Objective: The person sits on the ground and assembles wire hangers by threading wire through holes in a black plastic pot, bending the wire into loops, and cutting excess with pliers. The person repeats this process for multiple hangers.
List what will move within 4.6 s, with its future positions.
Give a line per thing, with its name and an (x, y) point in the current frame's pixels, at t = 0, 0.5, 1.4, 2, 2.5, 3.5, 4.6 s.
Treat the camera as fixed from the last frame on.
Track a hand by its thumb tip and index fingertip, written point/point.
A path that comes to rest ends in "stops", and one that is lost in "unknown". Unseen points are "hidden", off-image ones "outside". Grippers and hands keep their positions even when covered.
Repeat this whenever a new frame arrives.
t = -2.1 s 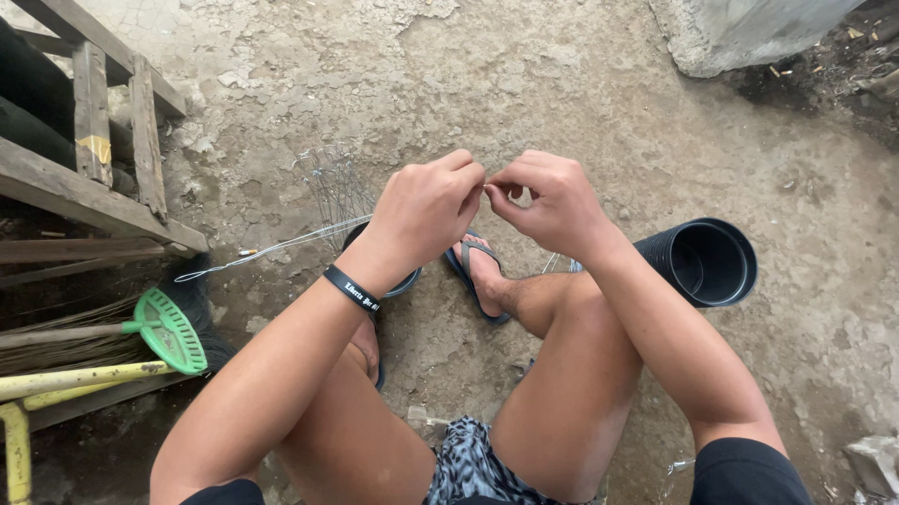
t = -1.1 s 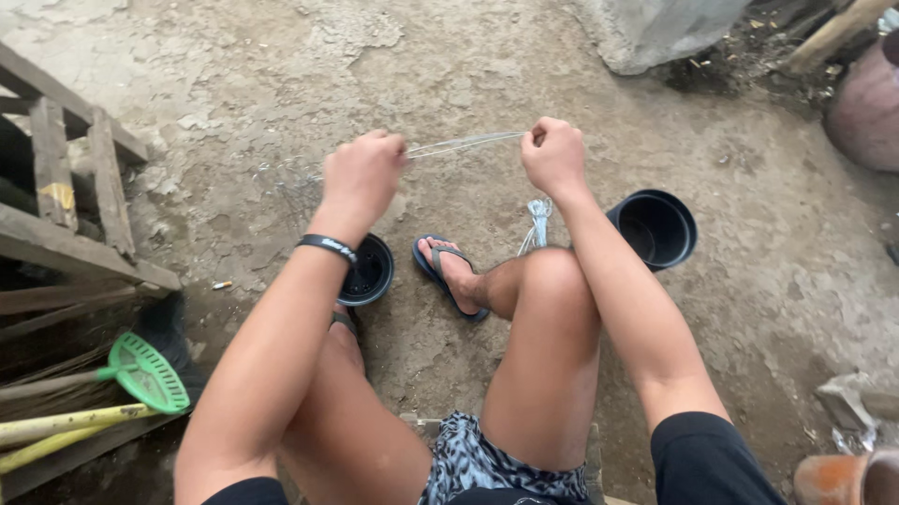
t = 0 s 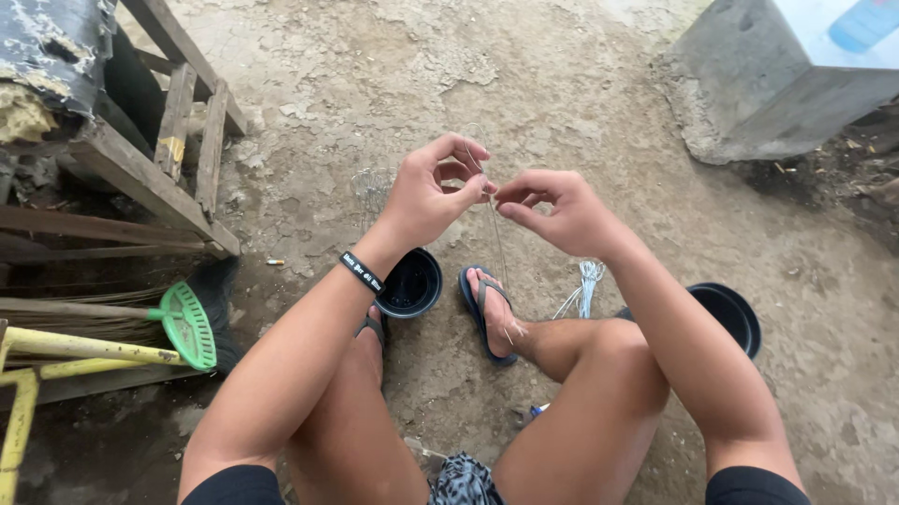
left hand: (482, 179)/(484, 161) (471, 182)/(472, 159) (483, 200)/(485, 187) (479, 194)/(484, 190) (481, 203)/(477, 199) (471, 197)/(480, 177) (490, 203)/(482, 193)
right hand: (506, 210)/(499, 196) (482, 209)/(478, 201) (491, 210)/(489, 205) (489, 210)/(488, 205) (486, 214)/(485, 210) (497, 207)/(497, 199) (493, 208)/(495, 205)

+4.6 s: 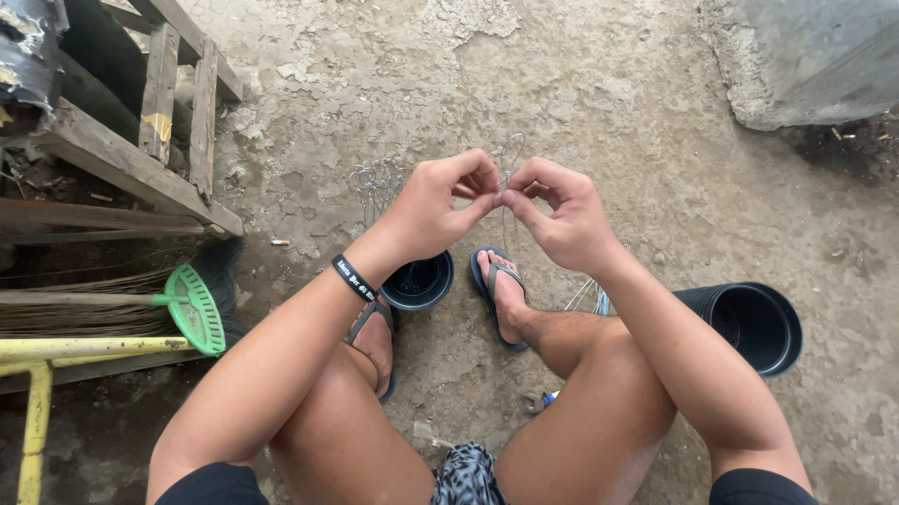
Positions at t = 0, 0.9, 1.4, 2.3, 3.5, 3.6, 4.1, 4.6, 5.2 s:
three-strand wire hanger: (503, 205) (513, 201) (523, 204) (530, 208) (517, 204) (515, 203) (505, 195) (505, 193) (517, 195)
left hand: (503, 196)/(495, 184) (511, 199)/(506, 195) (526, 215)/(522, 211) (529, 207)/(529, 198) (508, 184)/(514, 169) (507, 182)/(514, 167) (499, 183)/(500, 179) (502, 183)/(495, 182) (519, 191)/(512, 185)
right hand: (507, 199)/(510, 196) (518, 209)/(525, 202) (531, 204)/(530, 193) (534, 190)/(539, 187) (523, 218)/(527, 204) (518, 220)/(523, 207) (518, 219)/(524, 219) (543, 207)/(547, 203) (533, 207)/(535, 184)

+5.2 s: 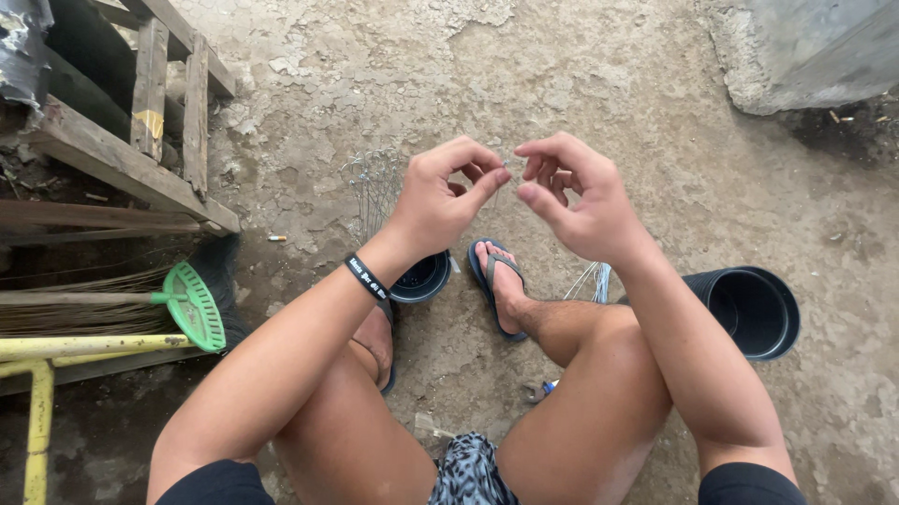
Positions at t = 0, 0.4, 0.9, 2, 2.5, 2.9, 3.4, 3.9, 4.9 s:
three-strand wire hanger: (503, 180) (510, 187) (516, 186) (430, 143) (454, 137) (441, 133) (403, 137) (401, 121) (419, 137)
left hand: (505, 176)/(498, 170) (517, 188)/(513, 181) (518, 191)/(514, 190) (401, 106)/(405, 112) (390, 98)/(396, 101) (380, 90)/(388, 98) (375, 97)/(379, 98) (352, 83)/(359, 85) (321, 61)/(334, 62)
right hand: (520, 191)/(520, 168) (519, 177)/(523, 176) (521, 174)/(530, 176) (637, 183)/(636, 160) (649, 170)/(657, 155) (629, 181)/(628, 175) (535, 246)/(529, 252) (555, 210)/(550, 215) (557, 209)/(549, 212)

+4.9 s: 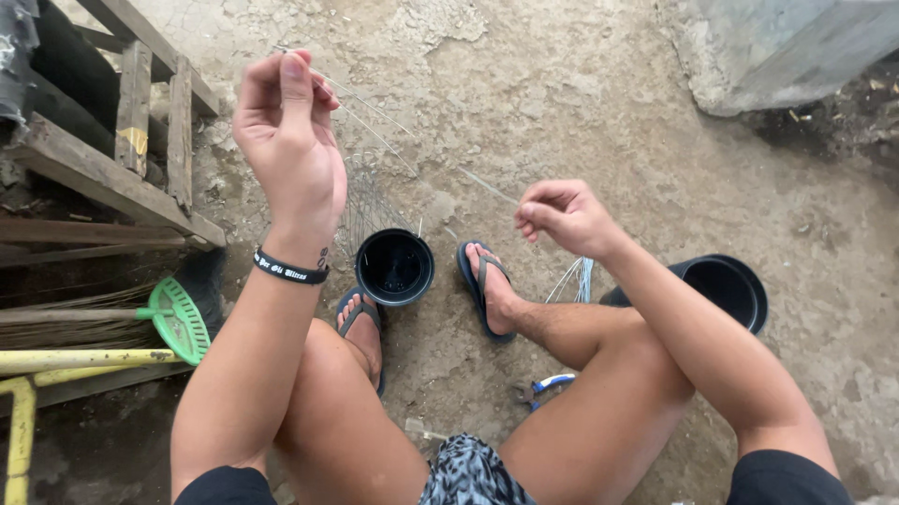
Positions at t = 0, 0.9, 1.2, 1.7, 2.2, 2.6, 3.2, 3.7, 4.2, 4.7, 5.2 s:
three-strand wire hanger: (393, 140) (498, 167) (498, 173) (538, 149) (593, 141) (597, 134) (594, 184) (560, 233) (582, 149) (555, 184) (476, 180)
left hand: (296, 68)/(308, 70) (497, 170)/(494, 153) (496, 180)/(494, 164) (463, 191)/(456, 158) (423, 169)/(419, 160) (415, 151)/(417, 151) (412, 189)/(415, 195) (412, 194)/(412, 200) (438, 159)/(434, 154) (508, 197)/(511, 199) (455, 190)/(461, 190)
right hand: (530, 207)/(524, 210) (505, 161)/(504, 159) (498, 165)/(500, 165) (592, 117)/(591, 128) (687, 106)/(676, 118) (686, 108)/(678, 114) (667, 170)/(662, 171) (649, 230)/(650, 233) (643, 131)/(637, 140) (590, 180)/(600, 161) (673, 312)/(681, 302)

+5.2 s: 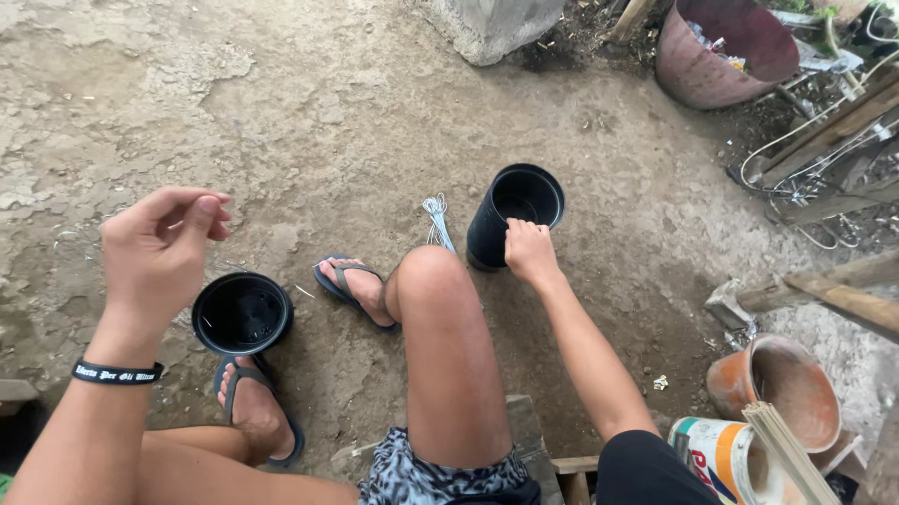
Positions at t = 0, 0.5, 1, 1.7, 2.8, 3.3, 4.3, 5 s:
three-strand wire hanger: (232, 182) (190, 163) (167, 147) (50, 121) (34, 123) (36, 141) (207, 114) (271, 156)
black plastic pot: (525, 201) (525, 203) (531, 194) (275, 294) (275, 313) (260, 329) stops
left hand: (214, 201)/(222, 198) (175, 205)/(184, 204) (161, 189)/(168, 188) (3, 147)/(24, 146) outside outside (80, 103)/(80, 81) (160, 294)/(181, 274)
right hand: (504, 230)/(506, 219) (504, 227)/(503, 228) (507, 211)/(509, 213) (258, 371)/(253, 354) (259, 383)/(266, 371) (276, 322)/(274, 301) (332, 229)/(325, 229) (347, 222)/(344, 217)

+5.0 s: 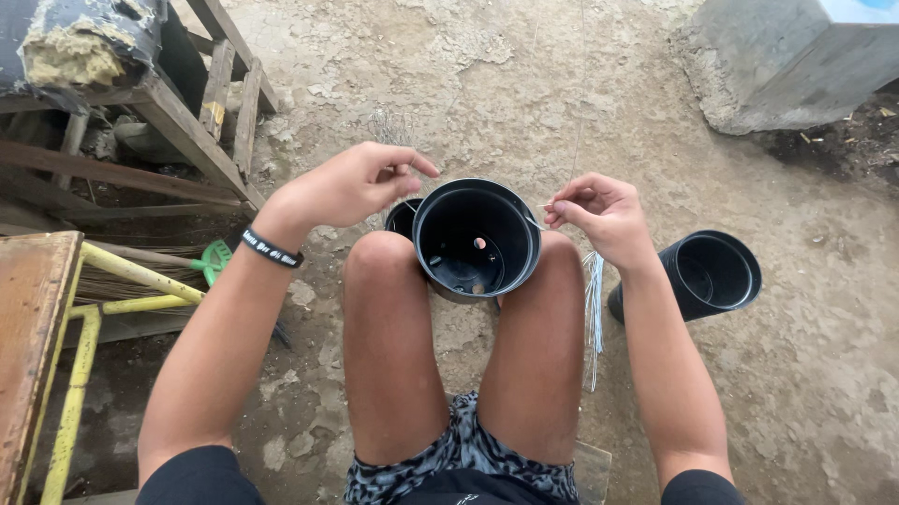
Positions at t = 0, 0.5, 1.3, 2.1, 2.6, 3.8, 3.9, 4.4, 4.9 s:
three-strand wire hanger: (541, 119) (560, 128) (519, 140) (496, 141) (485, 127) (473, 126) (473, 126) (444, 127) (445, 134)
black plastic pot: (476, 240) (476, 240) (476, 240) (475, 238) (468, 243) (471, 232) (475, 236) (455, 235) (456, 238)
left hand: (417, 183)/(433, 177) (406, 220)/(416, 211) (407, 218)/(414, 210) (416, 226)/(421, 218) (415, 232)/(420, 221) (392, 226)/(390, 218) (391, 224)/(388, 216) (424, 227)/(414, 218) (428, 227)/(418, 216)
right hand: (559, 202)/(559, 197) (545, 202)/(540, 196) (540, 203)/(530, 195) (529, 195)/(517, 196) (502, 214)/(516, 198) (424, 279)/(440, 245) (415, 275)/(429, 248) (480, 249)/(482, 228) (478, 252)/(479, 232)

